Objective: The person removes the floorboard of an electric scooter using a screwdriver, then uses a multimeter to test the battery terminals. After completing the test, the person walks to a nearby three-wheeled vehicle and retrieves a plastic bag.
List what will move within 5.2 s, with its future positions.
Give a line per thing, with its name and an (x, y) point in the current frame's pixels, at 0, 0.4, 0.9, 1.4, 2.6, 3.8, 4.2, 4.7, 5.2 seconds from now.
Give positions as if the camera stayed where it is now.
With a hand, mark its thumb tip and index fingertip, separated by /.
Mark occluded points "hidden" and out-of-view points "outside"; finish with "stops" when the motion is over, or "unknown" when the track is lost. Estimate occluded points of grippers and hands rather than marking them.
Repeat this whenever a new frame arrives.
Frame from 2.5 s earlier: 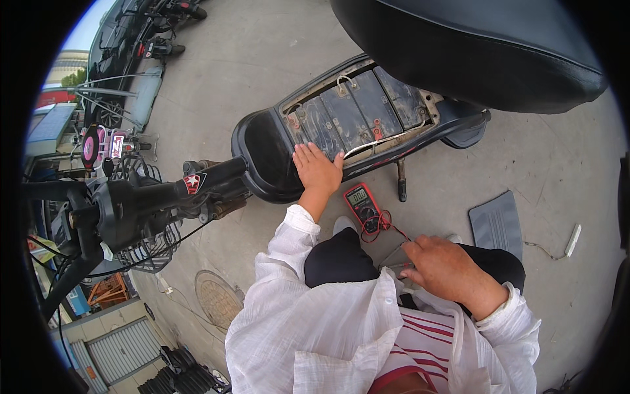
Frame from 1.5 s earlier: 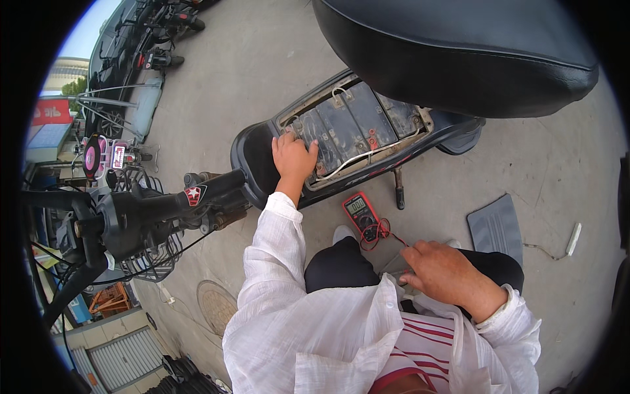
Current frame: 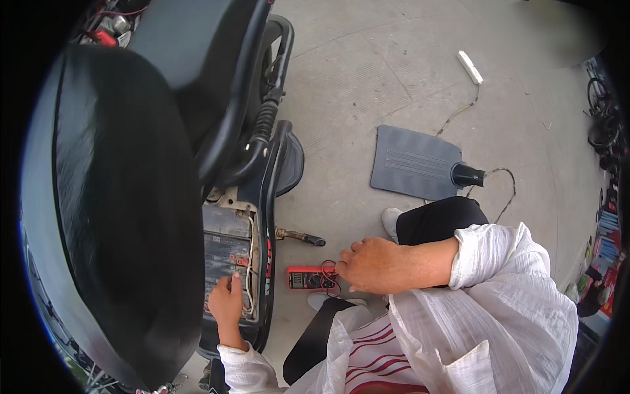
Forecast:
red and black multimeter probes: (340, 266) (365, 278) (365, 278) hidden hidden hidden hidden hidden hidden
small grey metal piece: hidden (283, 262) outside hidden hidden hidden hidden outside hidden
left hand: (236, 274)/(234, 282) (287, 267)/(289, 263) outside/(339, 370) unknown
right hand: (354, 289)/(348, 267) (354, 295)/(353, 278) (533, 288)/(532, 281) (504, 376)/(497, 376) (540, 354)/(534, 354) (543, 369)/(542, 367) (553, 377)/(551, 376) (583, 297)/(584, 294) (540, 373)/(539, 370)

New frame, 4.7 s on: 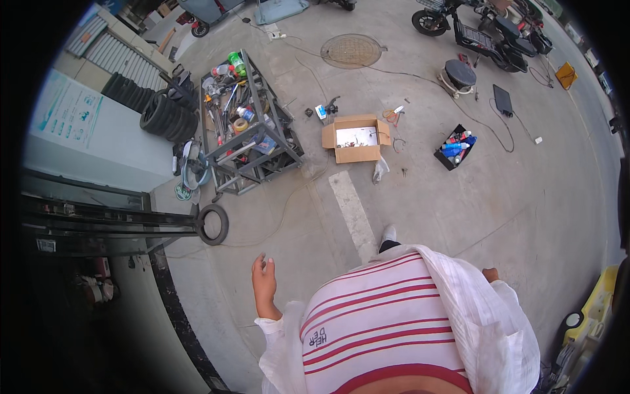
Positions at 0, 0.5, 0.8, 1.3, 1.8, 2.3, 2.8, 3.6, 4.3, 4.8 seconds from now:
small grey metal piece: (264, 263) hidden hidden hidden hidden (220, 9) (195, 21) (166, 22) hidden hidden
left hand: (270, 259)/(263, 254) (298, 157)/(288, 154) (296, 75)/(290, 75) (272, 42)/(270, 46) (252, 20)/(250, 24) (222, 7)/(221, 9) (197, 19)/(196, 23) (167, 21)/(166, 22) (157, 20)/(158, 21) (158, 19)/(159, 20)
right hand: (475, 271)/(477, 274) (432, 158)/(430, 162) (442, 120)/(443, 125) (398, 65)/(400, 64) (302, 8)/(303, 10) (302, 9)/(304, 12) (244, 4)/(246, 5) (230, 9)/(232, 10) (197, 14)/(199, 14) (187, 10)/(188, 12)

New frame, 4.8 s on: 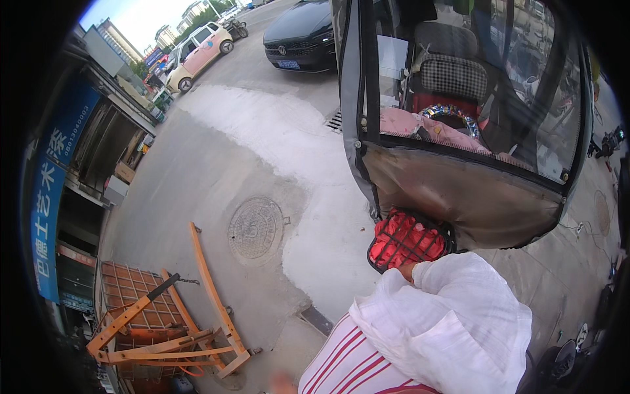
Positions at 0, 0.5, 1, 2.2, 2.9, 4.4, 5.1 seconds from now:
blue and white plastic bag of tissues: hidden hidden hidden outside hidden (431, 21) (239, 190)
small grey metal piece: hidden (211, 234) (241, 133) hidden hidden (345, 32) (327, 110)
left hand: (276, 368)/(279, 368) (207, 230)/(211, 231) (241, 130)/(243, 132) (328, 30)/(329, 32) (336, 33)/(337, 35) (344, 31)/(347, 33) (328, 108)/(327, 112)
right hand: (399, 274)/(397, 273) (302, 198)/(307, 198) (333, 126)/(337, 128) outside outside (437, 14)/(440, 12) (221, 196)/(222, 199)

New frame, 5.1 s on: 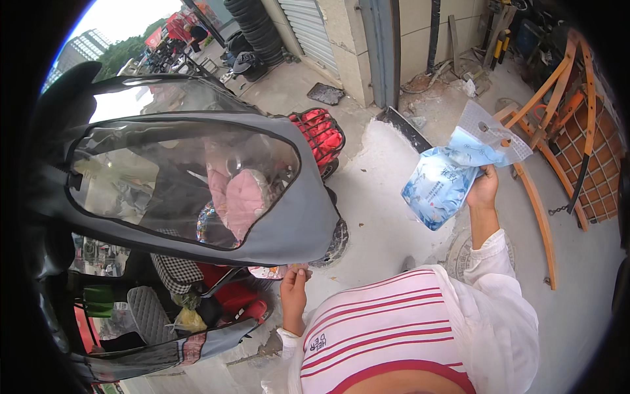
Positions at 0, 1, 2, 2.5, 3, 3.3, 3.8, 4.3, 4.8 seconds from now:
blue and white plastic bag of tissues: (455, 169) (361, 15) (254, 25) (208, 45) (178, 61) (170, 63) (154, 70) (152, 70) (155, 66)
small grey metal piece: (303, 272) (328, 66) (225, 75) (188, 96) (156, 104) (148, 107) (142, 119) (134, 107) (133, 112)
left hand: (301, 272)/(306, 271) (328, 67)/(331, 68) (224, 74)/(226, 75) (186, 96)/(188, 97) (155, 104)/(157, 104) (147, 107)/(149, 107) (141, 120)/(142, 120) (133, 107)/(134, 107) (133, 112)/(134, 112)
right hand: (479, 159)/(474, 148) (370, 2)/(364, 2) (253, 18)/(253, 19) (206, 40)/(207, 41) (178, 53)/(179, 54) (169, 54)/(170, 55) (153, 65)/(153, 64) (150, 62)/(151, 62) (154, 60)/(155, 59)

